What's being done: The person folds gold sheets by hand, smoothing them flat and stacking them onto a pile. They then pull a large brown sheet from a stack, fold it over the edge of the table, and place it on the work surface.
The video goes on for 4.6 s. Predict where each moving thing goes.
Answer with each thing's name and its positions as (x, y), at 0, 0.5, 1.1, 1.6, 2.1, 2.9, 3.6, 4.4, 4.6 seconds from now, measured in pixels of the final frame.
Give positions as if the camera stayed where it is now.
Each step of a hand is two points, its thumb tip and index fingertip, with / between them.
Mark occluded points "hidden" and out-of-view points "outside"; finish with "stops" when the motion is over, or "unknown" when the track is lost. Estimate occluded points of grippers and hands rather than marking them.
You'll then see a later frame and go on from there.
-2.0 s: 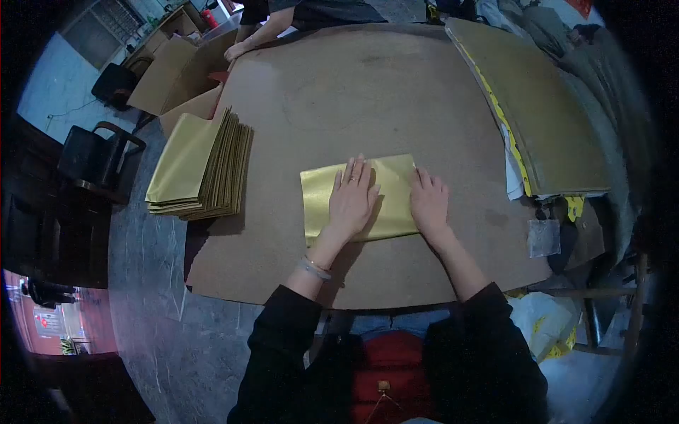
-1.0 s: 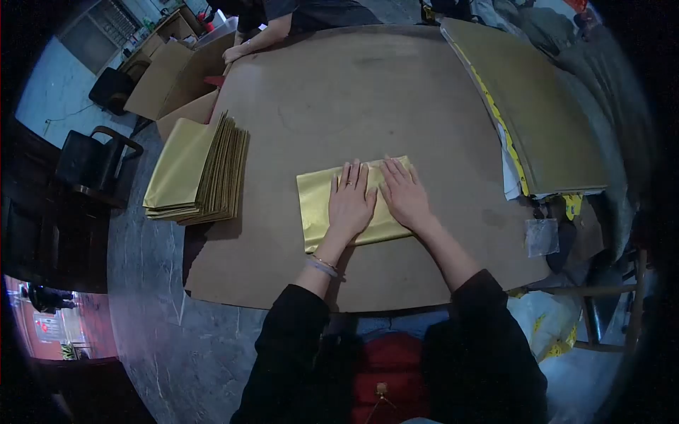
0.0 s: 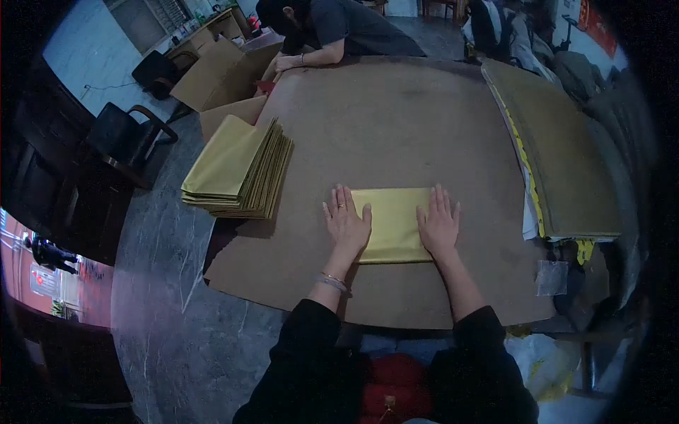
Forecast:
left hand: (368, 205)/(345, 186) (359, 205)/(338, 189) (352, 203)/(325, 189) (385, 248)/(374, 223) (384, 249)/(374, 222) (368, 253)/(355, 226) (407, 288)/(406, 262) (403, 286)/(404, 276) (418, 278)/(418, 274)
right hand: (420, 209)/(436, 189) (421, 208)/(437, 188) (421, 208)/(437, 189) (422, 208)/(436, 189) (380, 217)/(390, 190) (449, 215)/(453, 194) (412, 246)/(415, 220) (427, 202)/(434, 186) (439, 216)/(448, 207)

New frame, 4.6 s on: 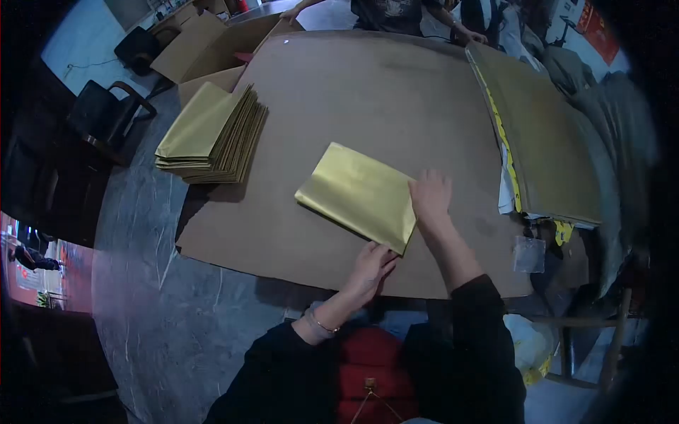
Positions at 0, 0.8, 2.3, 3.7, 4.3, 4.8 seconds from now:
small folded gold sheet: (361, 196) (379, 222) (277, 137) (198, 120) stops
left hand: (388, 242)/(389, 240) (337, 253)/(342, 260) (229, 176)/(233, 170) (194, 150)/(170, 137) (382, 258)/(375, 234) (387, 261)/(383, 240)
right hand: (411, 183)/(421, 175) (348, 215)/(340, 194) (438, 198)/(434, 191) (437, 200)/(433, 193) (433, 201)/(431, 195) (432, 206)/(429, 197)

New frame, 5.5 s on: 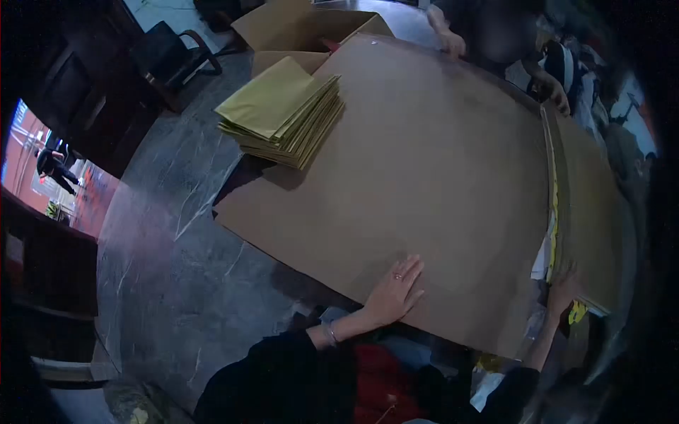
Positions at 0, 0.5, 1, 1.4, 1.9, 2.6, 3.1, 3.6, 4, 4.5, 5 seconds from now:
large gold sheet with pale backing: (587, 212) (587, 212) (587, 212) (587, 212) (587, 212) (584, 219) (586, 220) stops
left hand: (419, 290)/(418, 262) (237, 133)/(256, 134) (242, 114)/(269, 119) (351, 203)/(325, 196) (412, 266)/(403, 235) (461, 271)/(465, 248) (572, 262)/(577, 265) (576, 263)/(573, 262) (575, 266)/(573, 263) (577, 259)/(574, 259) (576, 265)/(572, 264)

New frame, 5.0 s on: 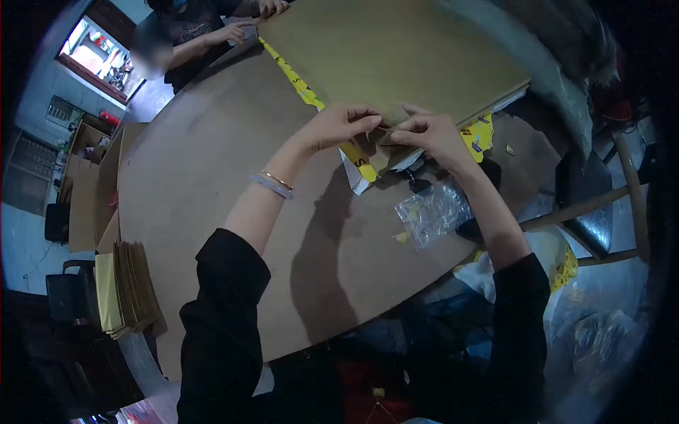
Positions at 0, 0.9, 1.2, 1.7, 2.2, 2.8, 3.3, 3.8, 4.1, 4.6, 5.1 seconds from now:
large gold sheet with pale backing: (393, 55) (384, 36) (373, 88) (303, 228) (252, 285) (249, 258) (239, 258) (172, 210) (261, 246) (265, 256) (254, 265)
left hand: (380, 124)/(383, 124) (344, 93)/(345, 85) (290, 206)/(291, 192) (238, 359)/(235, 349) (159, 403)/(156, 393) (162, 307)/(169, 304) (194, 374)/(189, 356) (90, 329)/(77, 307) (166, 292)/(159, 275) (192, 342)/(193, 327) (198, 350)/(195, 340)
right hand: (395, 137)/(395, 128) (426, 137)/(423, 124) (463, 130)/(454, 120) (439, 174)/(409, 169) (375, 271)/(349, 256) (373, 288)/(368, 277) (361, 244)/(370, 243) (227, 148)/(244, 98) (295, 189)/(305, 153) (310, 189)/(324, 156) (397, 268)/(383, 248)

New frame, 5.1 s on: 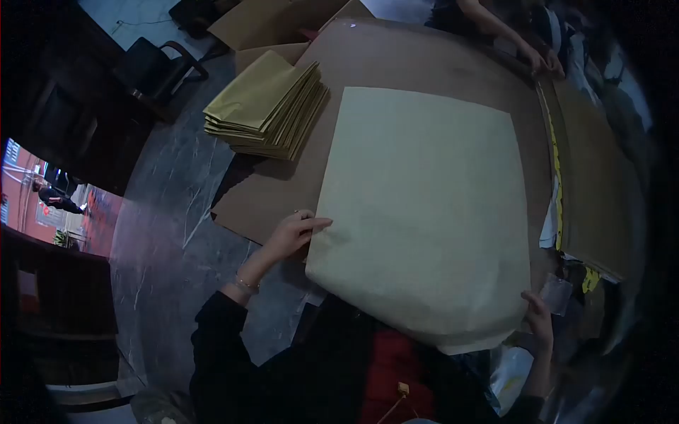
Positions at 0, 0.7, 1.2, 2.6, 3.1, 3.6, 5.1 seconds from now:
large gold sheet with pale backing: (422, 212) (426, 205) (441, 172) (446, 189) (445, 189) (438, 208) (436, 214)
left hand: (315, 232)/(328, 221) (318, 235)/(341, 229) (340, 186)/(328, 203) (329, 200)/(322, 202) (329, 200)/(320, 203) (317, 224)/(308, 228) (317, 228)/(306, 233)
right hand: (526, 308)/(526, 289) (530, 273)/(523, 270) (528, 223)/(526, 231) (528, 241)/(529, 249) (527, 238)/(529, 247) (522, 265)/(523, 273) (519, 275)/(519, 284)

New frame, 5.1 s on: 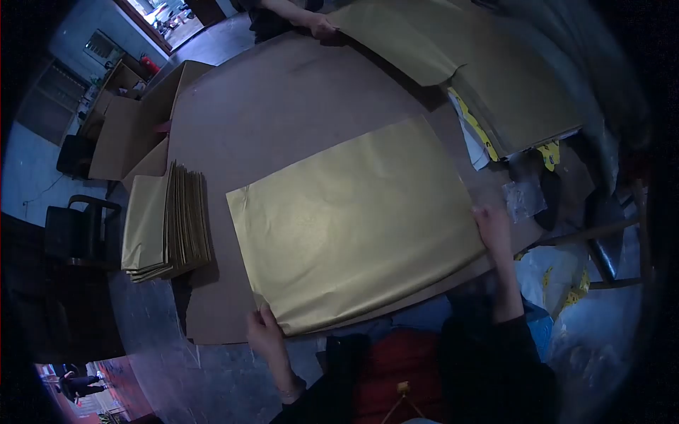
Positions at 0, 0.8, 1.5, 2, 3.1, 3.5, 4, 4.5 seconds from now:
left hand: (263, 305)/(260, 312) (265, 304)/(260, 313) (265, 305)/(257, 311) (266, 306)/(252, 306) (314, 290)/(290, 269) (317, 290)/(289, 269) (322, 293)/(289, 268) (326, 297)/(289, 268)
right hand: (474, 210)/(481, 216) (475, 211)/(482, 215) (475, 209)/(483, 214) (474, 211)/(483, 216) (475, 213)/(481, 215) (476, 213)/(482, 215) (357, 242)/(357, 224) (328, 283)/(318, 260)

